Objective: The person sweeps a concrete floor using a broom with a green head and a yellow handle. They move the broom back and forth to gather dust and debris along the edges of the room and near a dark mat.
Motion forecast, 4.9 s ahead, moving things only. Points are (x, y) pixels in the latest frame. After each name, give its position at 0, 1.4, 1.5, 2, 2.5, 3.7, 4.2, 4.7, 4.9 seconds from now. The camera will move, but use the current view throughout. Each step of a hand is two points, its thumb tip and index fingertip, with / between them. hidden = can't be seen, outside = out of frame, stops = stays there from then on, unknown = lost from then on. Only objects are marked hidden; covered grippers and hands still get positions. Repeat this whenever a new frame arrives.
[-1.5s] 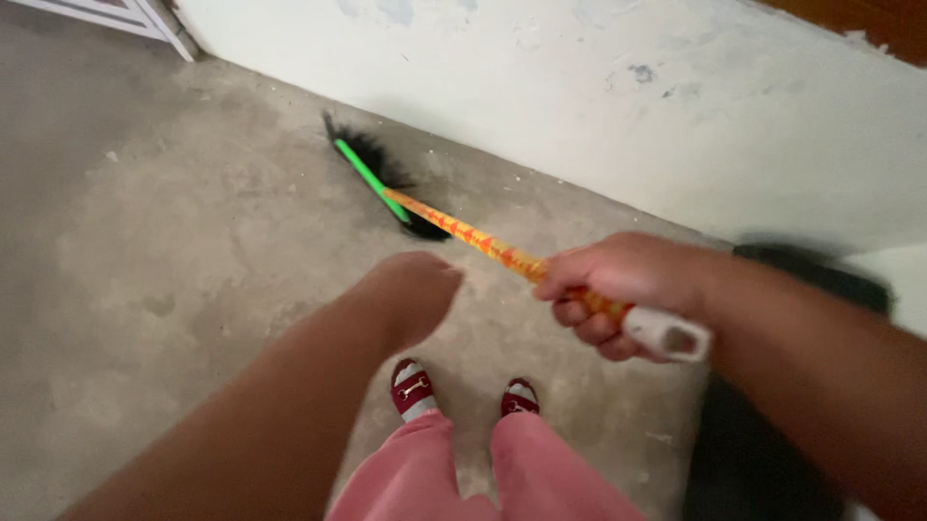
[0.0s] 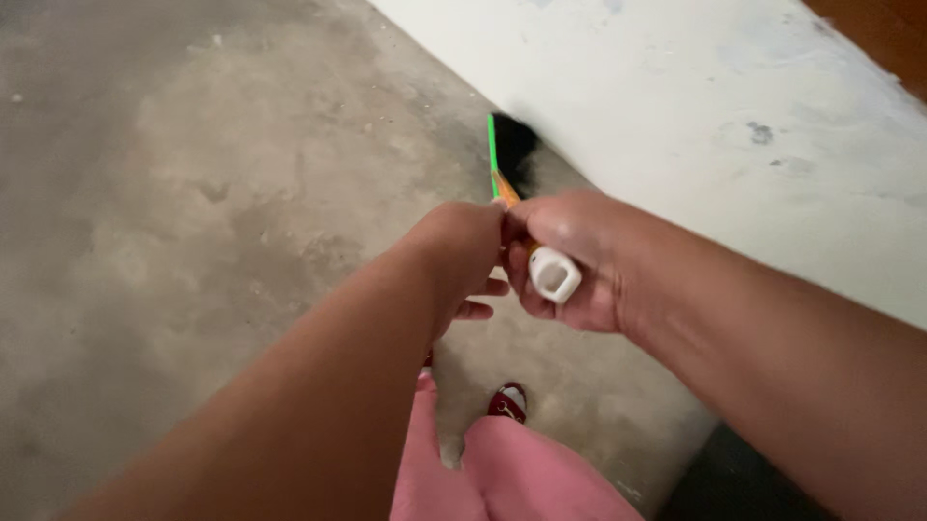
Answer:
broom with green head and yellow handle: (507, 192) (280, 171) (280, 163) (434, 156) (378, 157) (455, 51) outside outside outside
left hand: (505, 206)/(525, 236) (364, 195)/(371, 234) (356, 189)/(369, 218) (426, 180)/(427, 205) (437, 190)/(435, 210) (450, 109)/(451, 164) (345, 73)/(347, 114) (321, 39)/(336, 97) outside/(337, 52)
right hand: (497, 211)/(498, 234) (363, 265)/(386, 261) (381, 247)/(403, 243) (441, 282)/(446, 300) (462, 268)/(492, 275) (461, 6)/outside outside outside outside

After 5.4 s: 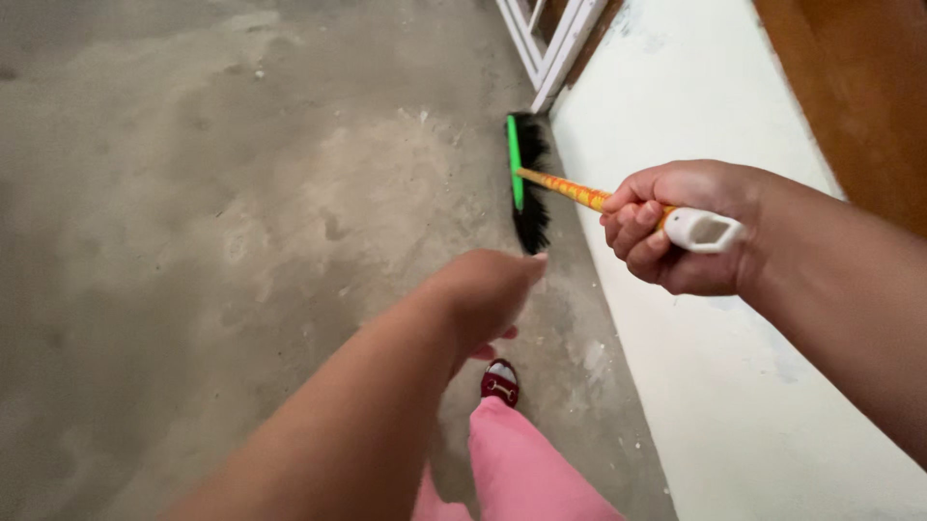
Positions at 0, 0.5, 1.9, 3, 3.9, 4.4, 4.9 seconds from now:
broom with green head and yellow handle: (568, 190) (615, 157) (607, 163) (491, 170) (566, 243) (375, 193) (268, 145)
left hand: (545, 263)/(532, 294) (548, 242)/(534, 272) (535, 252)/(518, 285) (439, 307)/(438, 321) (455, 298)/(451, 316) (402, 302)/(399, 314) (325, 247)/(345, 272)
right hand: (607, 210)/(631, 205) (684, 141)/(682, 154) (675, 136)/(683, 142) (520, 119)/(514, 126) (620, 266)/(623, 276) (398, 185)/(415, 175) (369, 174)/(356, 203)

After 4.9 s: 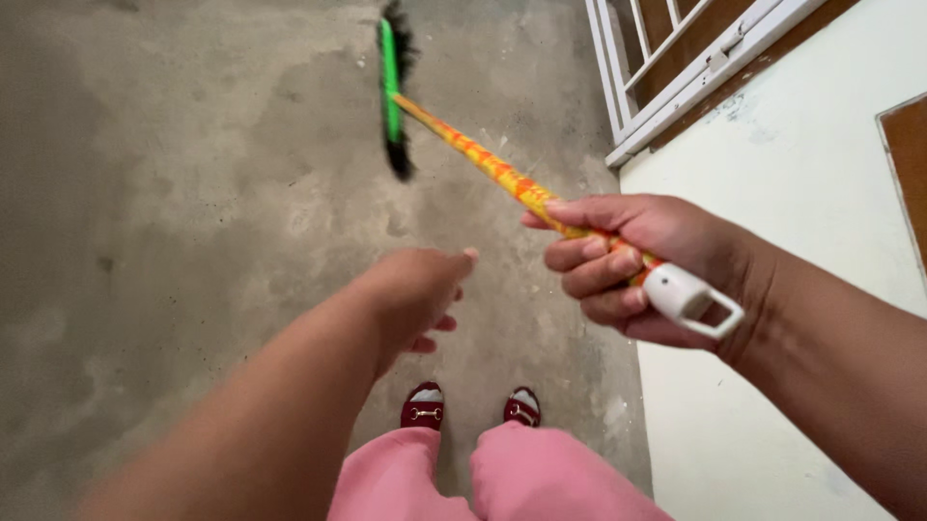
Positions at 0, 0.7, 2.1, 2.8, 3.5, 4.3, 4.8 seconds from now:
broom with green head and yellow handle: (478, 155) (328, 382) (560, 431) (546, 108) (470, 367) (404, 361) (404, 195)
left hand: (472, 254)/(466, 279) (388, 338)/(422, 341) (626, 353)/(611, 354) (601, 219)/(568, 232) (532, 302)/(512, 315) (472, 401)/(449, 403) (411, 364)/(413, 368)
right hand: (563, 204)/(540, 226) (536, 309)/(544, 313) (653, 322)/(636, 312) (651, 21)/(649, 15) (592, 239)/(567, 230) (501, 267)/(478, 256) (511, 121)/(501, 106)

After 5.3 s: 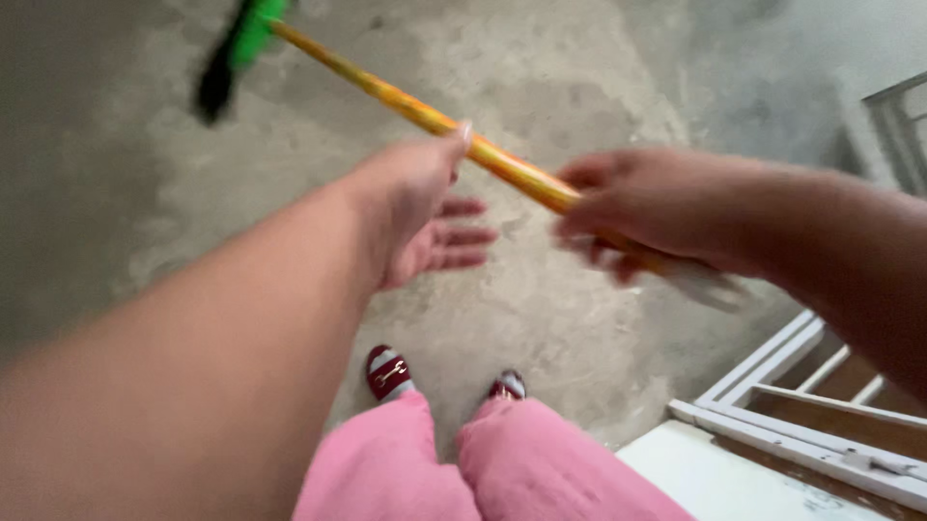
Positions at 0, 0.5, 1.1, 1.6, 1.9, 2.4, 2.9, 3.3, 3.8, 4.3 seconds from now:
broom with green head and yellow handle: (420, 113) (263, 191) (323, 135) (539, 69) (585, 24) (350, 50) (518, 110) (579, 36) outside outside
left hand: (461, 138)/(457, 183) (379, 220)/(400, 224) (445, 121)/(444, 149) (453, 95)/(444, 122) (461, 78)/(451, 104) (430, 92)/(428, 126) (415, 130)/(409, 151) (456, 113)/(445, 135) (386, 82)/(374, 99) (235, 56)/(243, 88)
right hand: (559, 231)/(551, 218) (371, 244)/(383, 256) (457, 151)/(467, 164) (648, 98)/(644, 111) (695, 73)/(689, 84) (505, 102)/(499, 111) (649, 126)/(642, 127) (701, 76)/(695, 83) (444, 32)/(445, 40) (235, 7)/(256, 31)

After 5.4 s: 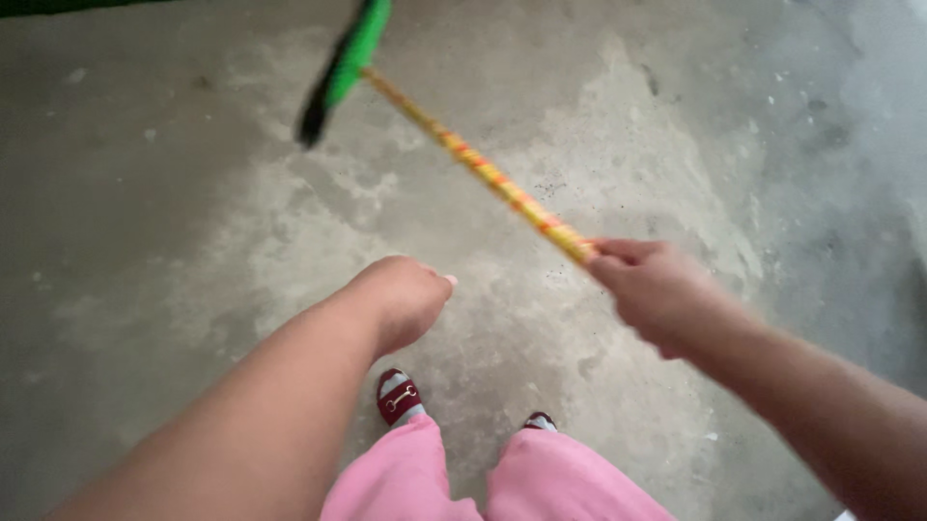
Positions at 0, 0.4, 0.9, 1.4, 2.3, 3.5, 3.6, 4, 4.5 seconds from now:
broom with green head and yellow handle: (471, 159) (314, 270) (538, 196) (513, 107) (293, 151) (567, 38) (576, 13) outside outside
left hand: (444, 285)/(437, 298) (391, 298)/(383, 312) (409, 281)/(397, 291) (397, 272)/(389, 278) (380, 172)/(377, 189) (461, 26)/(450, 46) (453, 23)/(443, 48) outside/(383, 11) (270, 14)/(271, 42)
right hand: (590, 266)/(584, 260) (469, 316)/(471, 298) (656, 255)/(650, 237) (618, 200)/(613, 193) (452, 156)/(455, 168) (663, 58)/(668, 80) (668, 40)/(676, 67) outside outside

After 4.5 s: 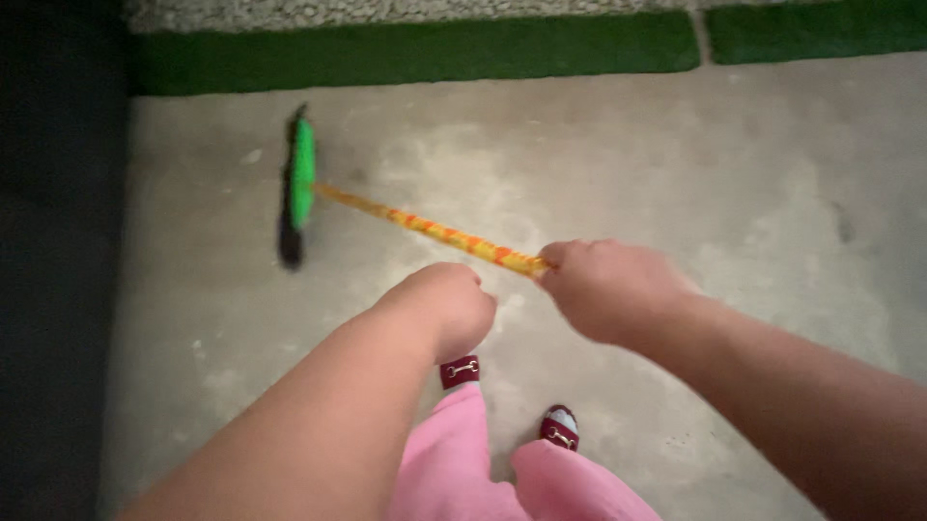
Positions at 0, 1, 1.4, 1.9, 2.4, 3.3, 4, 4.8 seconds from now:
broom with green head and yellow handle: (420, 226) (722, 179) (524, 181) (504, 201) (686, 224) (871, 141) (653, 75) (773, 30)
left hand: (489, 304)/(475, 305) (538, 268)/(523, 275) (543, 267)/(525, 263) (576, 257)/(559, 264) (665, 215)/(638, 211) (728, 159)/(703, 158) (631, 91)/(603, 107) (760, 21)/(725, 43)
right hand: (546, 277)/(551, 272) (812, 313)/(816, 313) (655, 281)/(648, 277) (637, 286)/(648, 283) (840, 297)/(845, 319) outside (729, 89)/(761, 110) (865, 53)/(888, 86)

